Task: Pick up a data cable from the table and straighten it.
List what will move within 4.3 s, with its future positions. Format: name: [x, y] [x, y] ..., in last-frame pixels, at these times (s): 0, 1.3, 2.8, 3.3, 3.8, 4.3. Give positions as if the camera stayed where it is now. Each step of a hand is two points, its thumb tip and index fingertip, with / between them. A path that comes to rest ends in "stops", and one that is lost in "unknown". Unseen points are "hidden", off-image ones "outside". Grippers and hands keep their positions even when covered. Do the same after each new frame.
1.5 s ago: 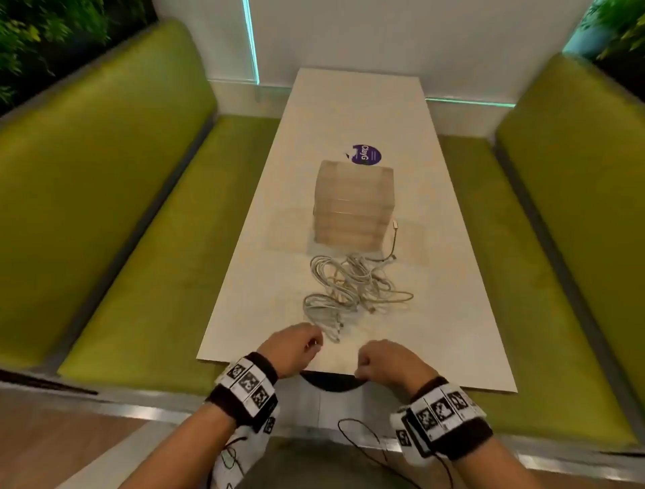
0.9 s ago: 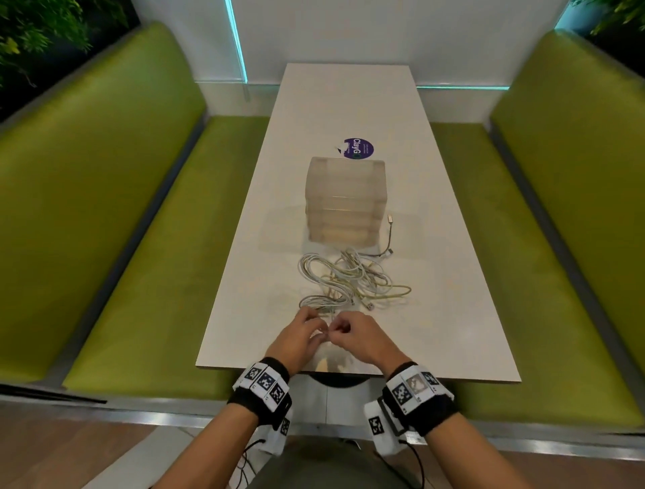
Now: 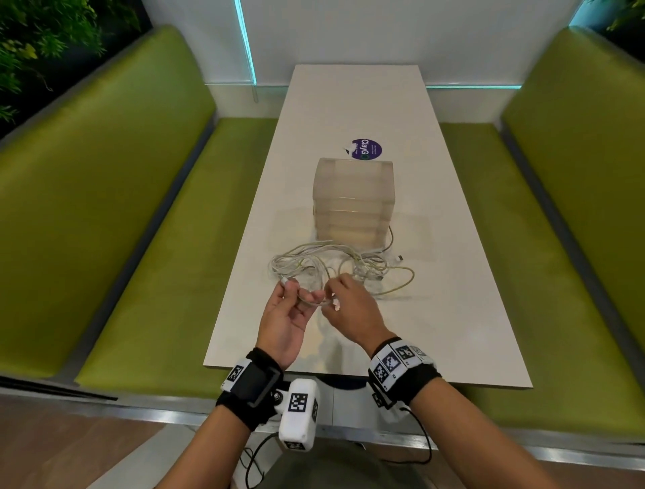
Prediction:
white USB data cable: [302, 277] [291, 291] [328, 290] [327, 287] [326, 282] [309, 274]
tangle of white and yellowish cables: [345, 266] [365, 261] stops
left hand: [291, 282]/[299, 286] [268, 250]/[276, 270] [343, 293]/[320, 307] [345, 290]/[340, 277] [344, 276]/[343, 282] [324, 271]/[312, 291]
right hand: [326, 306]/[329, 297] [338, 297]/[343, 301] [340, 295]/[346, 291] [340, 295]/[347, 295] [340, 294]/[343, 288] [343, 290]/[345, 284]

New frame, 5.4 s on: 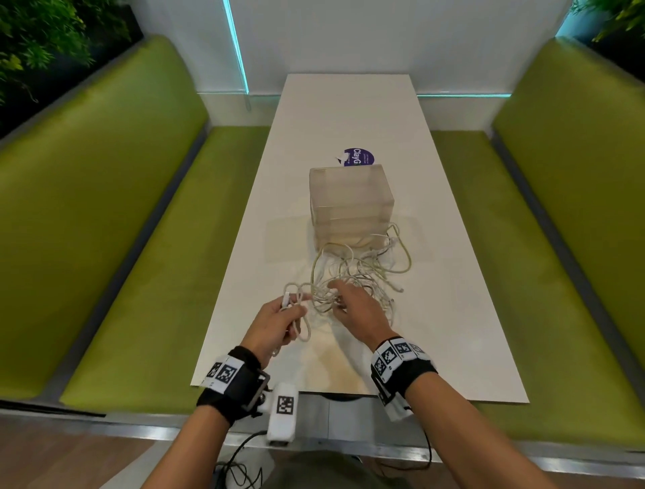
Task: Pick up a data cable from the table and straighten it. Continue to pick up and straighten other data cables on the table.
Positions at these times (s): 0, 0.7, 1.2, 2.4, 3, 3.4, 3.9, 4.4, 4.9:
white USB data cable: [297, 305] [318, 301] [293, 293] [289, 294] [323, 366] [311, 371] [293, 374] [301, 355] [310, 356]
tangle of white and yellowish cables: [355, 275] [356, 272] [354, 270] [353, 278] [352, 296] stops
left hand: [303, 310]/[309, 309] [320, 295]/[310, 293] [305, 296]/[297, 309] [302, 287]/[302, 297] [315, 341]/[311, 350] [297, 319]/[306, 329] [283, 301]/[295, 307] [301, 311]/[319, 315] [313, 306]/[332, 307]
right hand: [335, 308]/[331, 290] [329, 306]/[334, 306] [325, 301]/[328, 299] [355, 310]/[334, 282] [335, 349]/[331, 346] [320, 413]/[317, 410] [359, 386]/[333, 380] [359, 325]/[371, 331] [379, 305]/[381, 325]

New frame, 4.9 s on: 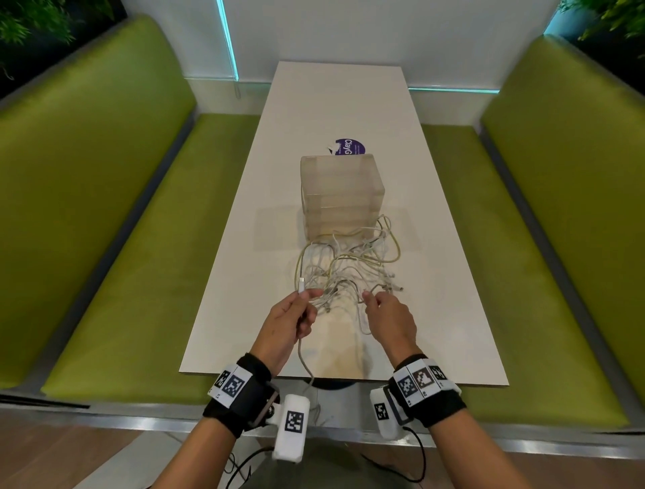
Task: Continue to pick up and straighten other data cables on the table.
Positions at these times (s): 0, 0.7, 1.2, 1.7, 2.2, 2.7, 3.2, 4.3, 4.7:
white USB data cable: [300, 341] [307, 334] [305, 330] [284, 343] [275, 334] [295, 307] [278, 316] [270, 315] [301, 281]
thin white data cable: [365, 300] [336, 299] [312, 293] [313, 288] [307, 284] [316, 285] [282, 264] [282, 262] [314, 263]
tangle of white and yellowish cables: [346, 269] [346, 269] [346, 269] [346, 269] [346, 269] [357, 262] [354, 260] [352, 262] [361, 256]
left hand: [303, 292]/[323, 293] [312, 289]/[328, 290] [300, 270]/[315, 282] [320, 296]/[318, 294] [302, 279]/[290, 300] [322, 290]/[319, 302] [282, 259]/[288, 269] [281, 275]/[278, 289] [322, 267]/[324, 263]
right hand: [369, 292]/[371, 312] [334, 298]/[333, 291] [308, 308]/[314, 313] [316, 291]/[317, 309] [315, 304]/[319, 313] [316, 296]/[317, 306] [324, 281]/[324, 290] [317, 266]/[315, 272] [332, 278]/[317, 276]

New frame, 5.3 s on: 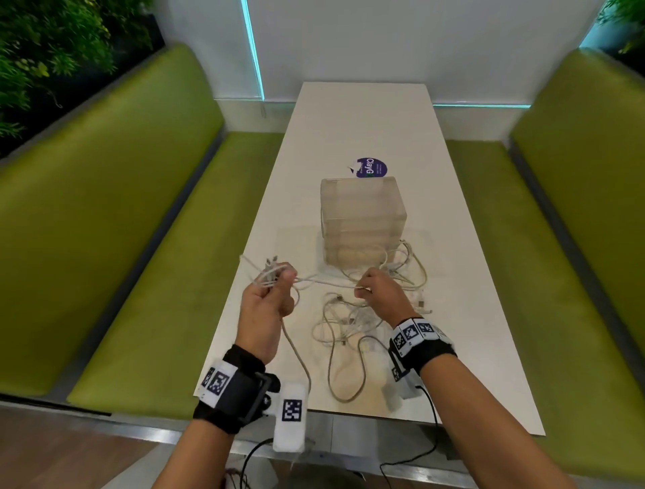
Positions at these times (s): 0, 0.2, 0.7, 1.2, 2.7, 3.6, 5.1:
white USB data cable: [285, 328] [264, 324] [326, 301] [306, 304] [304, 356] [277, 372] [321, 344]
thin white data cable: [292, 276] [274, 276] [341, 287] [326, 287] [319, 351] [302, 396] hidden
tangle of white and yellowish cables: [368, 302] [365, 301] [375, 289] [363, 297] [368, 324] stops
left hand: [293, 272]/[297, 277] [271, 264]/[276, 263] [351, 291]/[348, 301] [319, 290]/[319, 302] [322, 353]/[303, 363] [282, 319]/[294, 331] [327, 300]/[340, 299]
right hand: [355, 292]/[356, 295] [365, 291]/[356, 292] [343, 292]/[338, 297] [347, 287]/[349, 287] [312, 359]/[307, 300] [340, 447]/[319, 401] [340, 328]/[336, 326]

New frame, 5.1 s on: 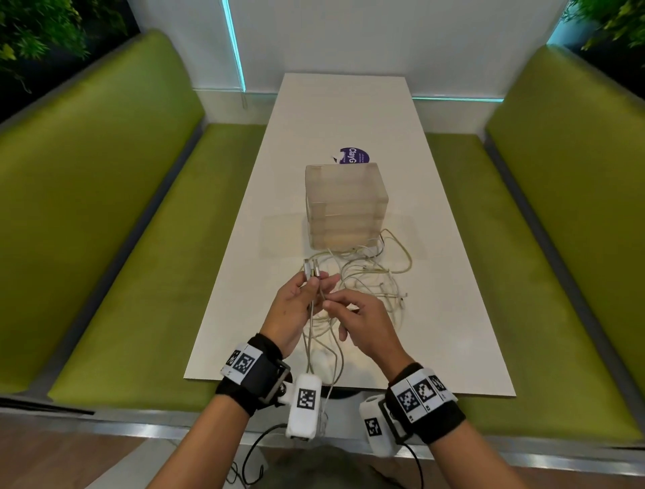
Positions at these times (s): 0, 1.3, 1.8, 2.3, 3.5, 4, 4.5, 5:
white USB data cable: [309, 318] [297, 299] [229, 304] [287, 316] [292, 293] [249, 296] [308, 301] [255, 300]
grey USB data cable: [326, 308] [323, 293] [271, 261] [305, 295] [302, 283] [262, 272] [319, 293] [268, 273]
tangle of white and yellowish cables: [361, 282] [361, 282] [347, 290] [348, 282] [363, 279] [364, 287] [367, 282] [363, 286]
left hand: [314, 276]/[326, 276] [317, 281]/[318, 285] [224, 247]/[226, 258] [313, 288]/[311, 300] [310, 277]/[309, 285] [254, 248]/[254, 263] [321, 290]/[317, 302] [260, 263]/[252, 283]
right hand: [327, 303]/[323, 301] [324, 277]/[319, 295] [338, 297]/[332, 312] [310, 294]/[306, 296] [312, 294]/[310, 296] [326, 296]/[332, 301] [316, 282]/[320, 287] [337, 283]/[333, 285]

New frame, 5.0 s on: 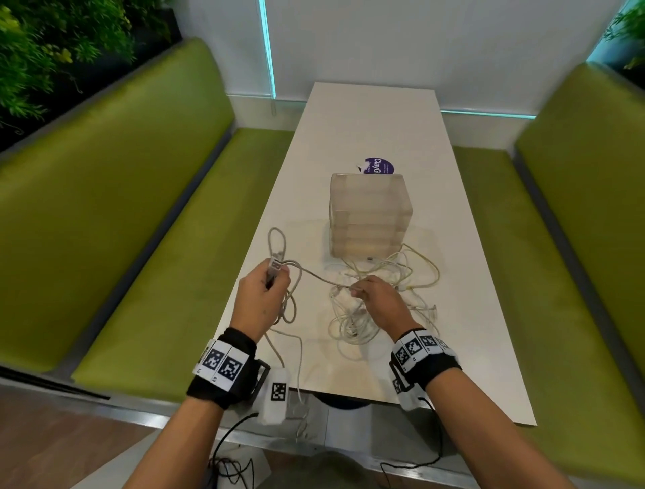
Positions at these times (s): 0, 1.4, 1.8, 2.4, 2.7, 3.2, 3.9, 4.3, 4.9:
white USB data cable: [276, 302] [307, 355] [298, 347] [304, 342] [307, 340] [313, 338] [330, 331] [284, 311] [303, 312]
grey USB data cable: [289, 277] [337, 362] [328, 390] hidden hidden hidden hidden hidden hidden
left hand: [283, 267]/[275, 286] [324, 337]/[331, 332] [311, 302]/[312, 311] [313, 299]/[311, 311] [318, 295]/[317, 308] [322, 297]/[326, 308] [337, 285]/[350, 284] [276, 259]/[286, 262] [321, 293]/[326, 292]
right hand: [355, 291]/[351, 293] [363, 349]/[349, 346] [338, 416]/[335, 411] [433, 327]/[444, 325] [429, 306]/[428, 314] [442, 290]/[440, 301] [341, 318]/[344, 326] [348, 325]/[351, 338] [320, 296]/[325, 318]

